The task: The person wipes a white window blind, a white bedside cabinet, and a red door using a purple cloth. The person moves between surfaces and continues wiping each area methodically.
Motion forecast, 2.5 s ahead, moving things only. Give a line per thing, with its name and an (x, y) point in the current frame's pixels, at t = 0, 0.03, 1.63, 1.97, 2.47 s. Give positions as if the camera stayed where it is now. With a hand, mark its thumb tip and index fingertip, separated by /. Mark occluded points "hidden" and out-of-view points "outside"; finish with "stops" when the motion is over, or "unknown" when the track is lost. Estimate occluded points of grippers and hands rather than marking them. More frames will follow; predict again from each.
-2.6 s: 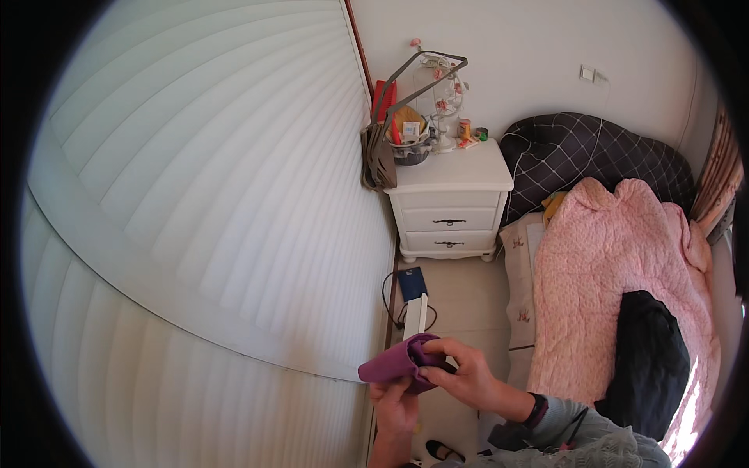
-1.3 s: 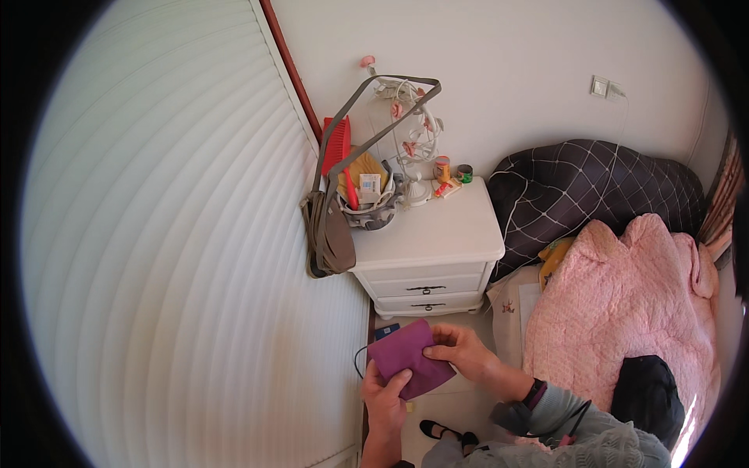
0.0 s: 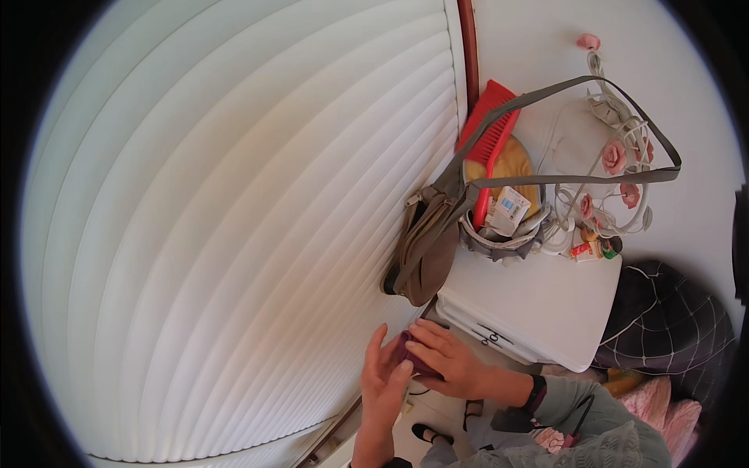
purple cloth: (412, 353) (418, 353) (258, 292) (266, 2) (58, 272)
left hand: (407, 358)/(382, 325) (395, 361)/(376, 327) (249, 392)/(195, 378) unknown
right hand: (417, 375)/(408, 340) (418, 373)/(408, 334) (262, 296)/(248, 234) (268, 20)/outside (69, 268)/(49, 282)

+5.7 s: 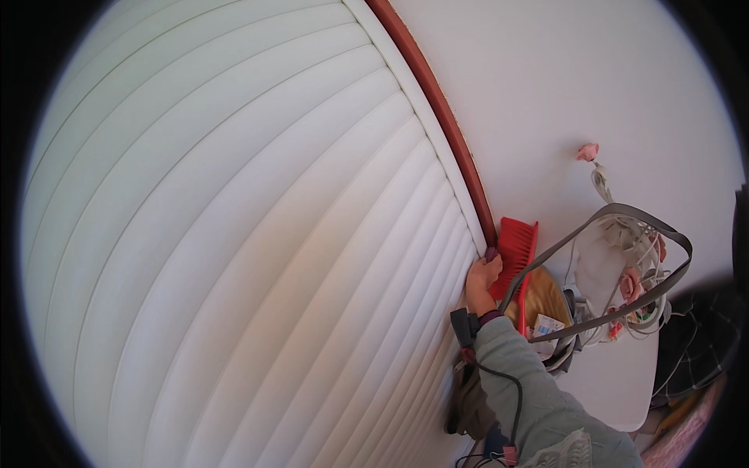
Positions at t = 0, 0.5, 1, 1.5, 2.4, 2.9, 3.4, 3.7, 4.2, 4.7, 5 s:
purple cloth: (490, 256) (474, 276) (469, 321) (432, 394) (475, 458) (479, 415) (474, 442) (451, 401) (399, 438) outside outside
right hand: (483, 260)/(496, 254) (468, 282)/(481, 266) (461, 329)/(471, 316) (426, 403)/(438, 382) (481, 458)/(469, 453) (494, 419)/(478, 412) (486, 440)/(471, 433) (451, 406)/(452, 389) (392, 442)/(401, 425) outside outside

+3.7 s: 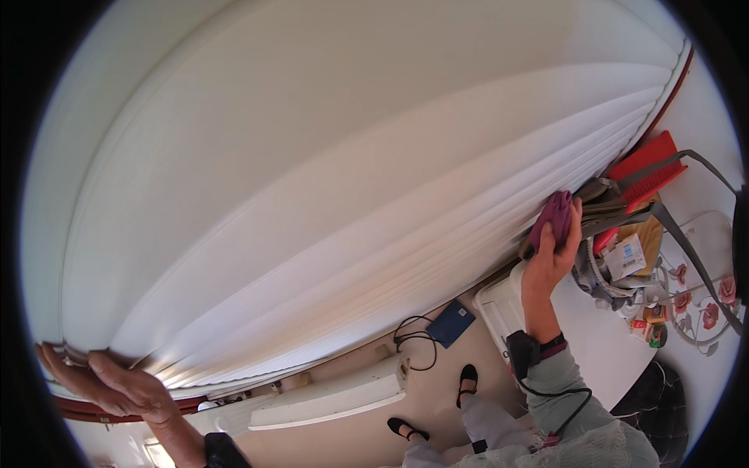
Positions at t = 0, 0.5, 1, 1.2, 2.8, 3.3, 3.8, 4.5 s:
purple cloth: (554, 221) (502, 210) (194, 372) (288, 338) (517, 235) (444, 288) (468, 293) (471, 263)
right hand: (547, 228)/(568, 206) (490, 208)/(529, 188) (200, 376)/(185, 383) (296, 339)/(275, 344) (509, 233)/(526, 218) (436, 288)/(451, 275) (460, 295)/(470, 278) (464, 266)/(478, 256)

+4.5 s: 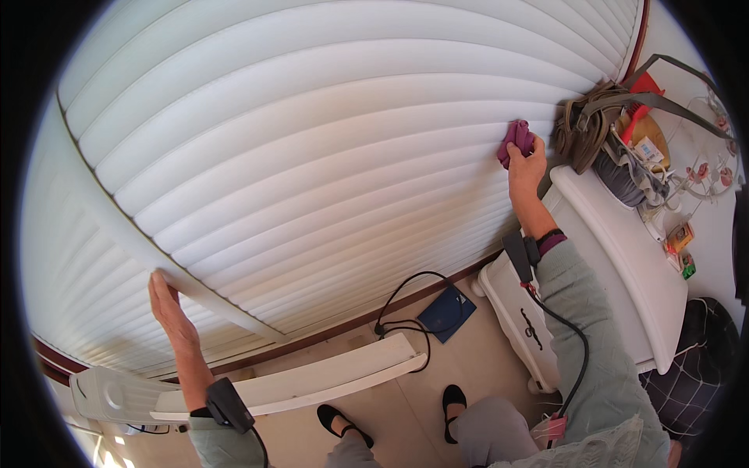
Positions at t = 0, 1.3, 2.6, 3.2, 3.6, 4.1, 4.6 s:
purple cloth: (516, 143) (484, 170) (218, 263) (202, 295) (262, 269) (481, 189) (536, 183)
left hand: (153, 271)/(155, 263) (227, 345)/(232, 330) (200, 367)/(209, 349) (196, 370)/(205, 351) unknown
right hand: (509, 144)/(523, 135) (479, 173)/(492, 156) (245, 263)/(213, 253) (226, 291)/(200, 284) (278, 270)/(259, 258) (476, 191)/(485, 178) (534, 181)/(540, 174)

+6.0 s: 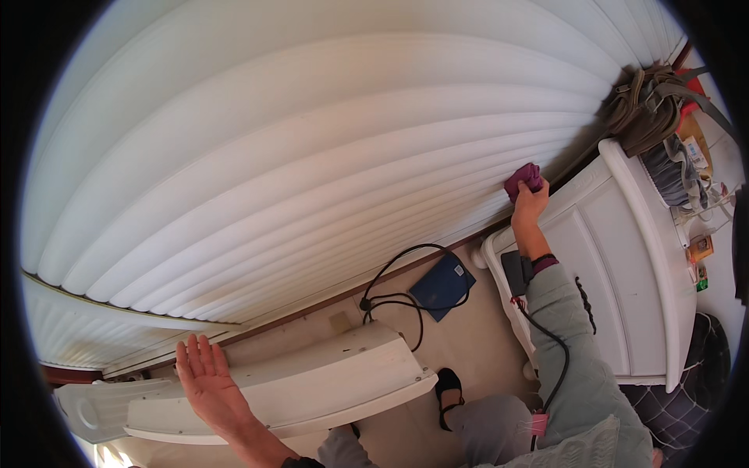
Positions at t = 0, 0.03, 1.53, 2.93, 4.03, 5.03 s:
purple cloth: (523, 180) (527, 180) (477, 219) (474, 235) (405, 259) (295, 280)
left hand: (175, 365)/(180, 340) (176, 364)/(180, 340) (127, 326)/(117, 324) (120, 330)/(112, 325) (139, 329)/(125, 315) (150, 329)/(144, 305)
right hand: (519, 179)/(530, 174) (524, 178)/(534, 174) (474, 218)/(482, 213) (472, 232)/(472, 231) (408, 252)/(403, 251) (292, 278)/(291, 270)

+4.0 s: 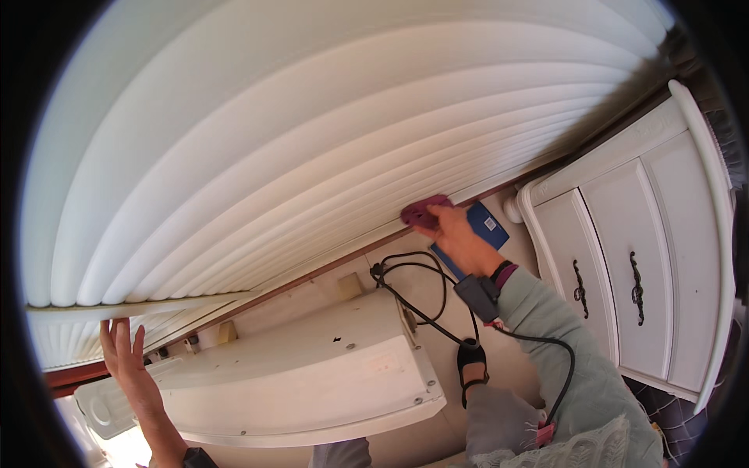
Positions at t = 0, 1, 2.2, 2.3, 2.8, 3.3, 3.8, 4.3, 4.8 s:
purple cloth: (426, 212) (279, 248) (205, 250) (165, 283) (562, 84) (80, 295) outside (87, 309) (225, 442)
left hand: (115, 326)/(108, 310) (118, 327)/(119, 298) (118, 314)/(124, 293) (119, 313)/(125, 292) (123, 308)/(125, 292) (122, 314)/(125, 291) (114, 317)/(126, 291) (107, 326)/(126, 289) (110, 342)/(126, 306)
right hand: (429, 203)/(424, 201) (273, 246)/(275, 235) (201, 240)/(204, 234) (157, 274)/(162, 265) (555, 67)/(558, 65) (100, 279)/(64, 282) outside (100, 303)/(82, 303) (234, 464)/(175, 376)

